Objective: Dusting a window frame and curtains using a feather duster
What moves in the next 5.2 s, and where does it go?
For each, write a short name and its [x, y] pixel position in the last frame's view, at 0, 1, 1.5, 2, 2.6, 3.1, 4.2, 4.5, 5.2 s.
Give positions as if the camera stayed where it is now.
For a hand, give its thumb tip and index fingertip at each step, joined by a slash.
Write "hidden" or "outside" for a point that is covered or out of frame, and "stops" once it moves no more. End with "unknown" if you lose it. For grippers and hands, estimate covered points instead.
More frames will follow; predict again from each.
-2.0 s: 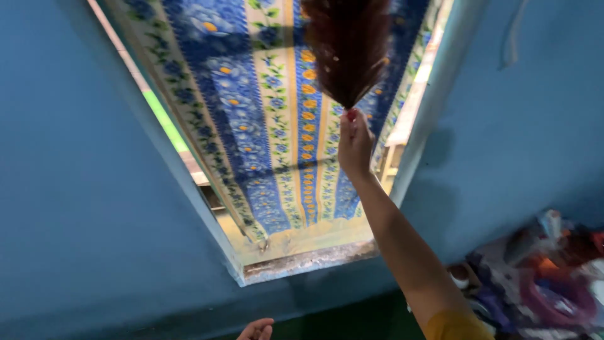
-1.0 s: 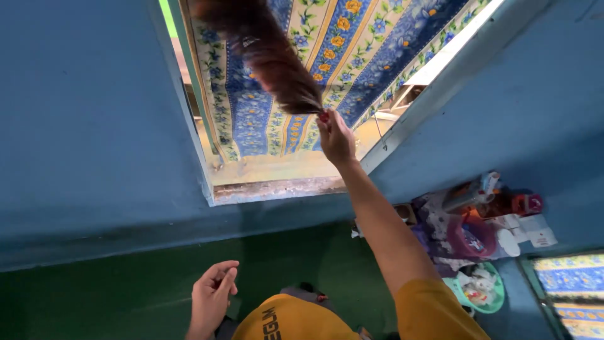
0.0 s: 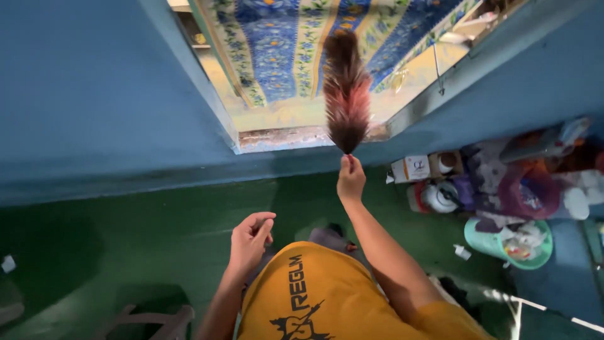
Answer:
brown feather duster with red handle: [347, 104] [389, 148] [341, 164] [276, 168] [247, 145] [197, 145] hidden hidden outside
left hand: [269, 222]/[275, 217] [262, 236]/[266, 230] [256, 234]/[260, 229] [245, 242]/[249, 236] [276, 213]/[273, 204] [203, 241]/[183, 215] unknown
right hand: [347, 157]/[345, 161] [375, 190]/[371, 198] [343, 201]/[346, 208] [296, 199]/[303, 206] [270, 194]/[263, 203] [294, 186]/[287, 193] unknown

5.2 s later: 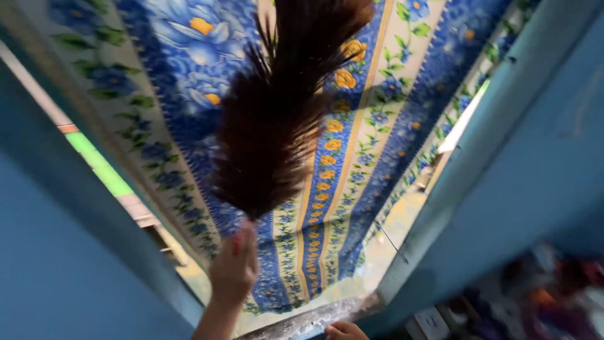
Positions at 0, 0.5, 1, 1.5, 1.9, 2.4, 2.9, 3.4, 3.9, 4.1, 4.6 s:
brown feather duster with red handle: [276, 127] [401, 211] [380, 313] [378, 307] [393, 334] [362, 330] outside outside [366, 336] [387, 337] [391, 332]
left hand: [247, 244]/[252, 227] [348, 289]/[355, 269] outside outside outside outside outside outside outside outside outside
right hand: [326, 325]/[323, 331] [334, 338]/outside outside outside outside outside outside outside outside outside outside

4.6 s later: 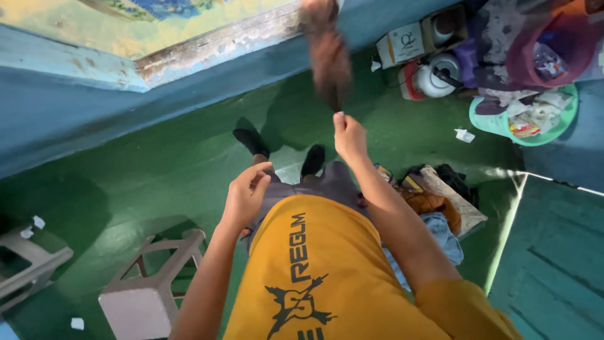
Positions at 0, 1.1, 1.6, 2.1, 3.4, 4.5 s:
brown feather duster with red handle: [329, 61] [182, 89] [192, 97] [314, 56] [68, 55] [187, 65]
left hand: [267, 178]/[271, 165] [190, 150]/[191, 138] [208, 154]/[208, 140] [247, 173]/[248, 158] [210, 171]/[211, 157] [205, 194]/[204, 181]
right hand: [340, 112]/[337, 122] [225, 118]/[229, 132] [242, 131]/[249, 134] [333, 118]/[336, 118] [190, 113]/[202, 129] [240, 121]/[243, 111]

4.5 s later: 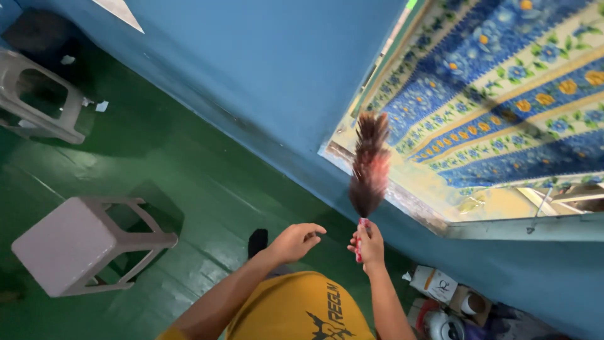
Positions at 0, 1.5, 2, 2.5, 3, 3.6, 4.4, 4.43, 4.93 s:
brown feather duster with red handle: [369, 175] [343, 170] [398, 228] [379, 213] [401, 175] [343, 175] [412, 231] [421, 232] [485, 248]
left hand: [316, 240]/[324, 234] [271, 223]/[279, 219] [290, 228]/[299, 224] [324, 242]/[332, 236] [330, 204]/[337, 198] [324, 188]/[331, 186] [341, 234]/[350, 231] [340, 236]/[349, 232] [343, 256]/[349, 251]
right hand: [360, 225]/[362, 222] [325, 221]/[319, 223] [381, 262]/[378, 270] [375, 258]/[375, 261] [388, 217]/[392, 220] [350, 222]/[352, 226] [398, 267]/[388, 275] [406, 269]/[396, 275] [452, 292]/[436, 292]

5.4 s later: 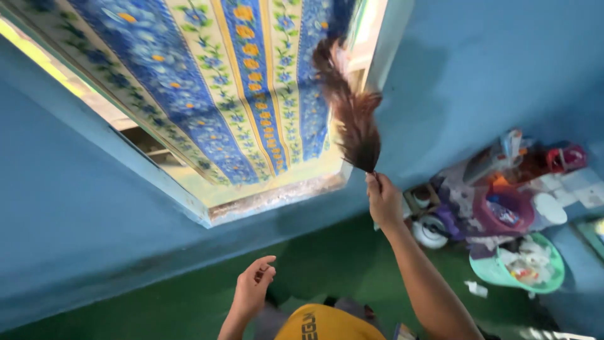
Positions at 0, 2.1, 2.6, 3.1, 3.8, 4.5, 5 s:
brown feather duster with red handle: [353, 115] outside [161, 95] [147, 160] [249, 232] [338, 214] [335, 215]
left hand: [271, 270]/[275, 261] [272, 248]/[275, 239] [244, 264]/[245, 253] [232, 263]/[236, 250] [230, 247]/[234, 239] [279, 262]/[281, 251] [303, 276]/[307, 264]
right hand: [370, 177]/[369, 194] [297, 62]/[300, 55] [239, 140]/[248, 138] [179, 181]/[188, 190] [287, 246]/[297, 248] [351, 252]/[356, 262] [352, 250]/[357, 262]

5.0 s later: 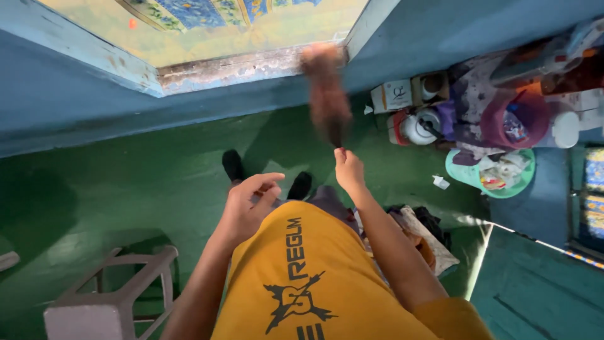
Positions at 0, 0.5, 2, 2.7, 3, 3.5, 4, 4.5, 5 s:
brown feather duster with red handle: [327, 101] [327, 93] [397, 62] [333, 25] outside outside outside [245, 49] [242, 13]
left hand: [276, 192]/[283, 178] [235, 189]/[240, 175] [164, 133]/[176, 127] [199, 131]/[210, 122] [218, 135]/[229, 128] [253, 129]/[259, 119] [263, 146]/[270, 136] [266, 147]/[274, 136] [260, 152]/[269, 140]
right hand: [338, 147]/[340, 159] [320, 144]/[315, 155] [347, 142]/[342, 151] [323, 109]/[314, 127] [367, 109]/[359, 116] [405, 80]/[388, 99] [351, 87]/[347, 101] [308, 112]/[308, 121] [292, 104]/[297, 119]

